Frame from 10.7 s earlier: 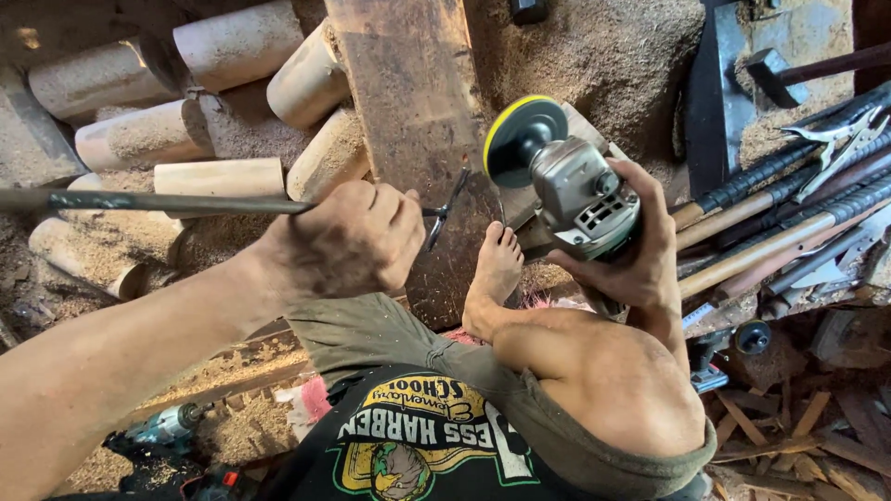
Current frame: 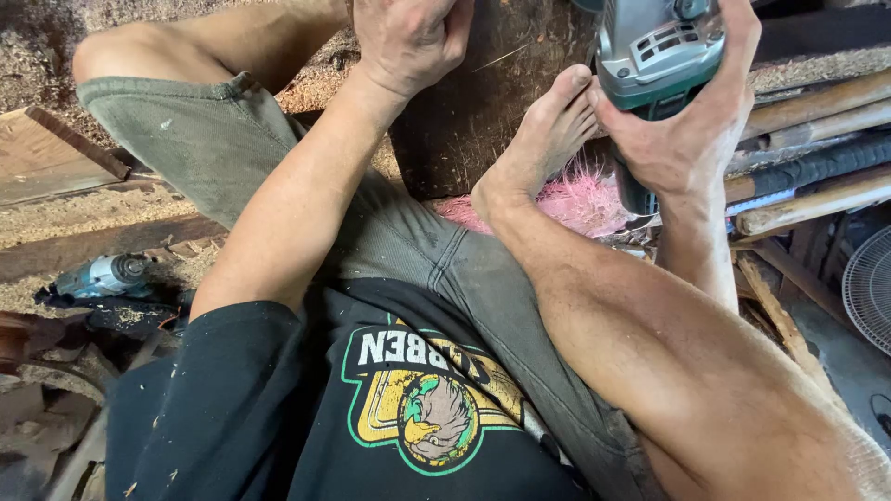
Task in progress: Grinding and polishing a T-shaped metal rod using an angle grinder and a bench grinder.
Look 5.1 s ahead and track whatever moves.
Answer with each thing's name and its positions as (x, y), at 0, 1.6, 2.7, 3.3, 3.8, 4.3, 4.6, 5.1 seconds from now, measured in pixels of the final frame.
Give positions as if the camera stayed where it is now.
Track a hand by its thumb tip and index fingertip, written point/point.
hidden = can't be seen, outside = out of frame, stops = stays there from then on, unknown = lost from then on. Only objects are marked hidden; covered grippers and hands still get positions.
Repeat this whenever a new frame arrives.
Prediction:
green angle grinder with yellow disc: (657, 70) (750, 78) (770, 109) (762, 112) (787, 128) (824, 44) (272, 64) (417, 93)
right hand: (601, 96)/(714, 3) (678, 110)/(825, 36) (727, 119)/(850, 68) (714, 126)/(835, 73) (746, 149)/(863, 88) (809, 75)/outside outside (613, 31)/(620, 28)

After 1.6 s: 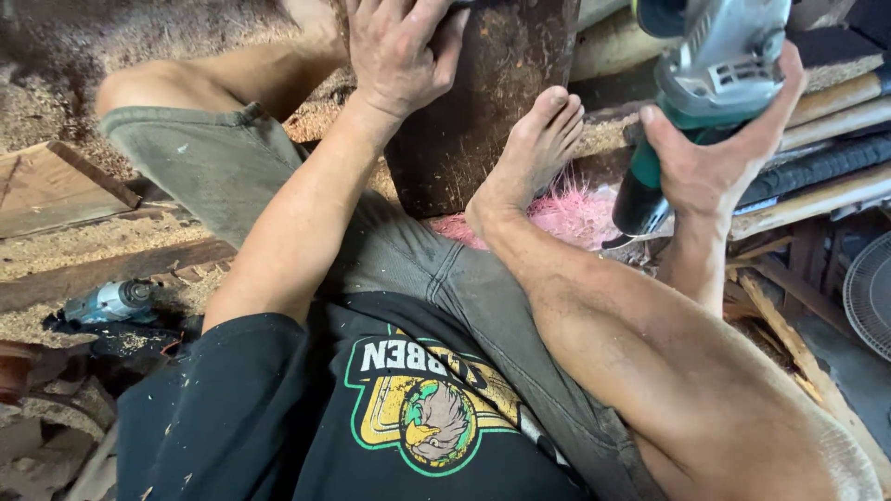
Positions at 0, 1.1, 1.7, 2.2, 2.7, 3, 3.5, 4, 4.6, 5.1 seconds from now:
green angle grinder with yellow disc: (707, 95) (731, 122) (723, 125) (746, 138) (740, 55) (278, 84) (408, 117) (458, 87) (465, 81) (469, 73)
right hand: (647, 125)/(768, 56) (693, 133)/(798, 83) (681, 139)/(784, 88) (710, 157)/(808, 99) (736, 82)/outside outside (584, 59)/(591, 56) (593, 37)/(599, 29) (598, 31)/(606, 15) (596, 30)/(607, 15)

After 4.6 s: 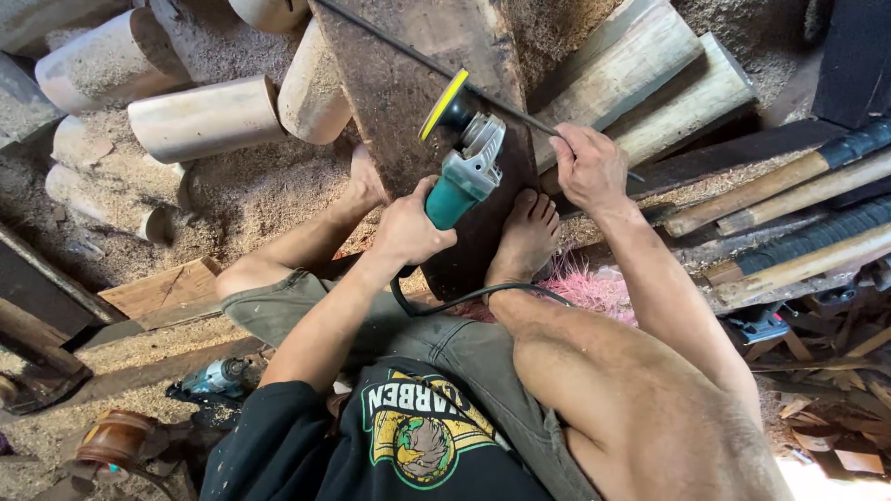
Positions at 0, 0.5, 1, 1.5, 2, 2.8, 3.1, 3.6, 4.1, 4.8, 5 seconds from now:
green angle grinder with yellow disc: (461, 181) (463, 176) (464, 175) (463, 173) (465, 171) (452, 168) (454, 168) (453, 166) (456, 165) (382, 184) (381, 184)
left hand: (447, 231)/(436, 176) (449, 229)/(439, 173) (450, 229)/(441, 172) (448, 227)/(439, 171) (450, 225)/(440, 169) (445, 225)/(431, 167) (446, 222)/(435, 165) (445, 222)/(433, 164) (446, 222)/(435, 165) (404, 233)/(379, 197) (403, 233)/(381, 204)
right hand: (554, 138)/(559, 128) (554, 138)/(560, 128) (554, 137)/(560, 127) (555, 138)/(561, 129) (556, 137)/(561, 128) (583, 141)/(584, 132) stops

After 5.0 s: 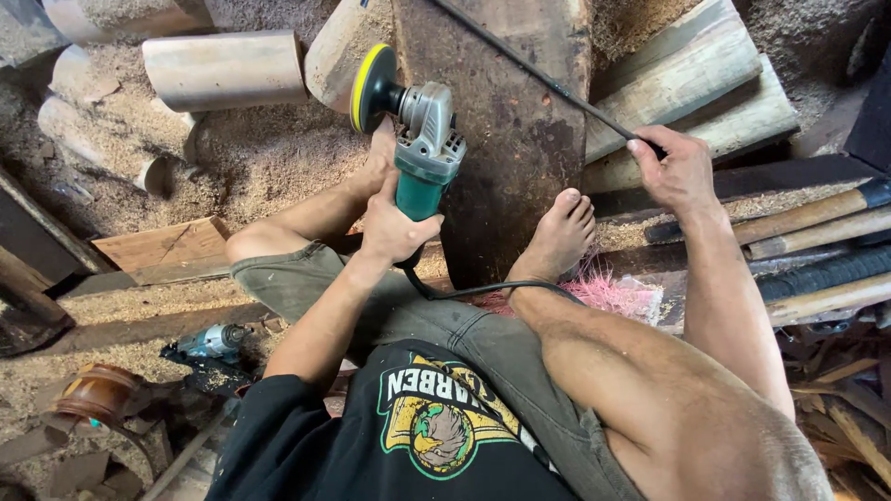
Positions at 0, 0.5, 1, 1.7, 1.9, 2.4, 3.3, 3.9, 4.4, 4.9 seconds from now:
green angle grinder with yellow disc: (423, 161) (415, 164) (419, 158) (424, 178) (409, 159) (451, 14) (470, 2) (479, 31) stops
T-shaped metal rod: (536, 74) (553, 81) (560, 102) (557, 103) (551, 88) (731, 7) (544, 31) (518, 48) (462, 120) (441, 126)
left hand: (437, 215)/(416, 181) (437, 214)/(412, 175) (438, 209)/(429, 164) (440, 239)/(441, 190) (444, 220)/(408, 169) (475, 90)/(410, 32) (498, 106)/(432, 37) (469, 150)/(481, 120) (510, 213)/(547, 186) (502, 215)/(538, 194)
right hand: (633, 141)/(636, 132) (616, 158)/(617, 147) (572, 166)/(594, 129) (525, 176)/(536, 143) (585, 145)/(609, 117) (702, 193)/(700, 180) (615, 238)/(603, 230) (607, 241)/(600, 227) (590, 249)/(577, 242) (587, 259)/(570, 250)

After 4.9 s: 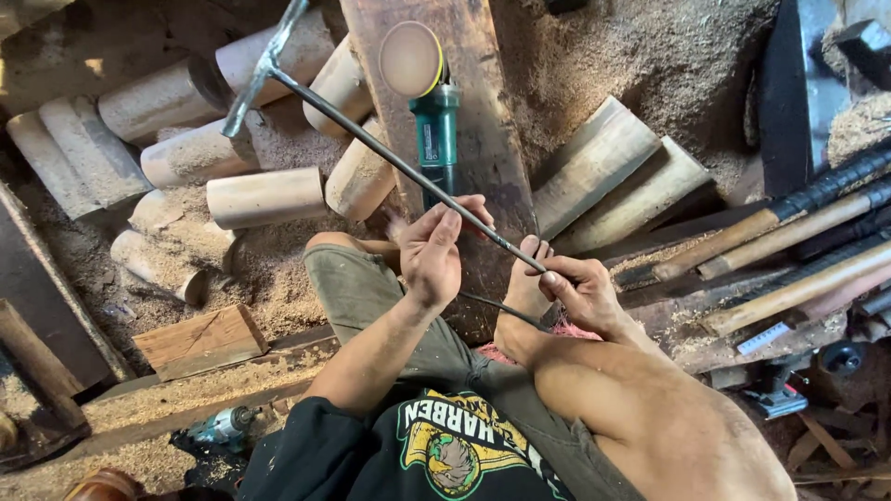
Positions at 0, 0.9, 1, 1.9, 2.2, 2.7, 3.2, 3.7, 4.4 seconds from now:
T-shaped metal rod: (406, 170) (514, 113) (517, 129) (386, 236) (385, 236) (523, 249) (528, 260) (527, 266) (536, 255)
left hand: (450, 215)/(475, 201) (458, 163)/(476, 175) (454, 172)/(462, 192) (427, 239)/(428, 246) (429, 241)/(430, 242) (509, 252)/(504, 263) (518, 265)/(518, 271) (519, 270)/(513, 276) (518, 262)/(512, 268)
right hand: (542, 275)/(531, 275) (527, 283)/(512, 265) (525, 282)/(511, 266) (594, 239)/(576, 227) (574, 247)/(564, 242) (519, 263)/(611, 189) (524, 260)/(598, 192) (521, 269)/(596, 189) (527, 259)/(601, 183)

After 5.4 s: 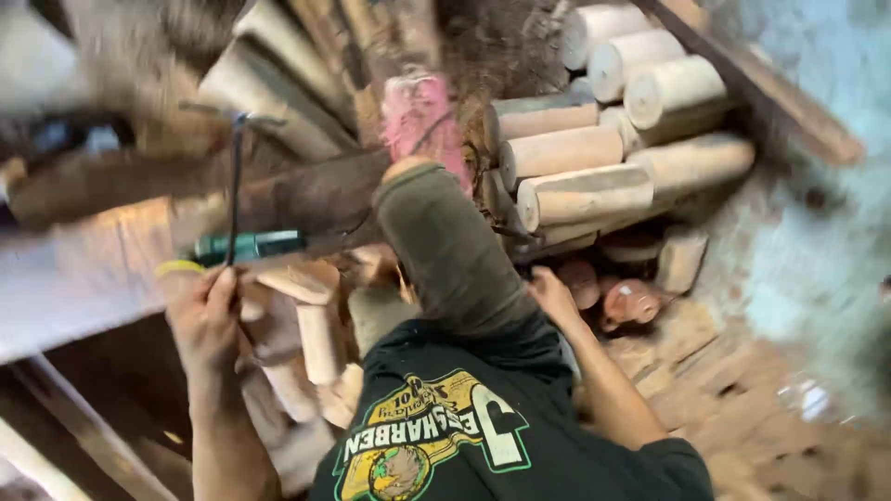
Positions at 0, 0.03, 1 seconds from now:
T-shaped metal rod: (231, 237) (231, 235) outside
left hand: (235, 276)/(247, 274) (232, 280)/(245, 277) outside
right hand: (526, 284)/(533, 271) (531, 296)/(534, 285) (577, 3)/(578, 4)

